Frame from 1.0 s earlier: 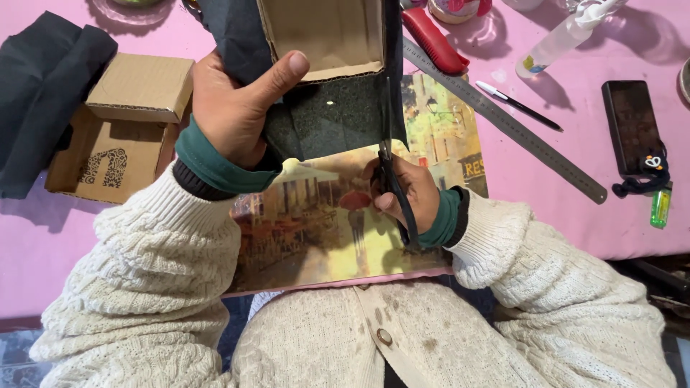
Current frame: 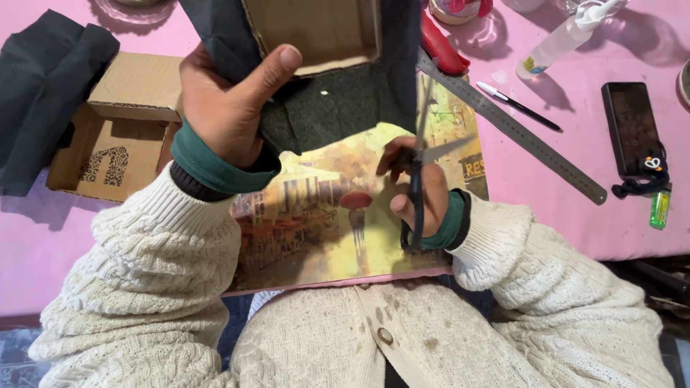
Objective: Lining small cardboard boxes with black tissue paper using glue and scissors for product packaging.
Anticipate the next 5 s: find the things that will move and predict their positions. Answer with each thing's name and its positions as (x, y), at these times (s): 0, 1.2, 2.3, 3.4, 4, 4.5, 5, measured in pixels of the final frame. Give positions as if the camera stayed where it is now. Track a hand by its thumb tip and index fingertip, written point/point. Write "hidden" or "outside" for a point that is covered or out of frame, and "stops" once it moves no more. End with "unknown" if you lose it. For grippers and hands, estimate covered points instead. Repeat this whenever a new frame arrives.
small open cardboard box: (315, 30) (364, 106) (313, 55) (291, 37) (312, 45) (306, 44) (307, 42)
black tissue paper sheet: (326, 106) (418, 120) (339, 146) (321, 122) (332, 126) stops
black-handled scissors: (417, 167) (498, 95) (467, 126) (370, 191) (376, 173) stops
left hand: (287, 60)/(268, 50) (347, 137)/(333, 108) (301, 95)/(276, 74) (278, 66)/(222, 48) (304, 69)/(282, 55) (300, 63)/(281, 50) (300, 64)/(276, 49)
right hand: (392, 199)/(390, 143) (433, 130)/(471, 100) (397, 158)/(423, 134) (356, 218)/(349, 200) (368, 199)/(356, 185) (369, 198)/(355, 189) (368, 198)/(359, 191)

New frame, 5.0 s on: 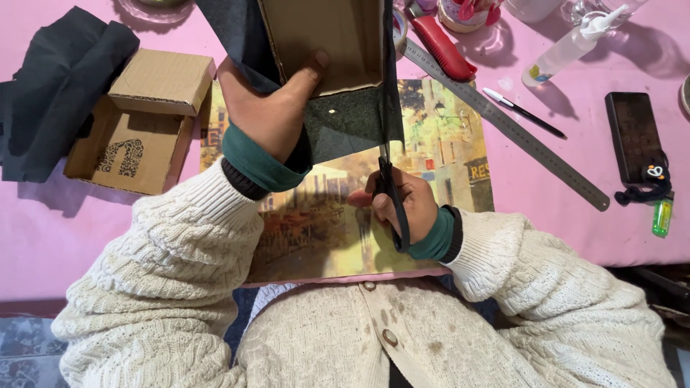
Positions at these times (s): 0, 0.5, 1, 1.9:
black tissue paper sheet: (344, 123) (346, 127) (349, 129) (355, 135)
left hand: (318, 62)/(295, 46) (318, 68)/(283, 53) (321, 72)/(274, 57) (325, 78)/(281, 63)

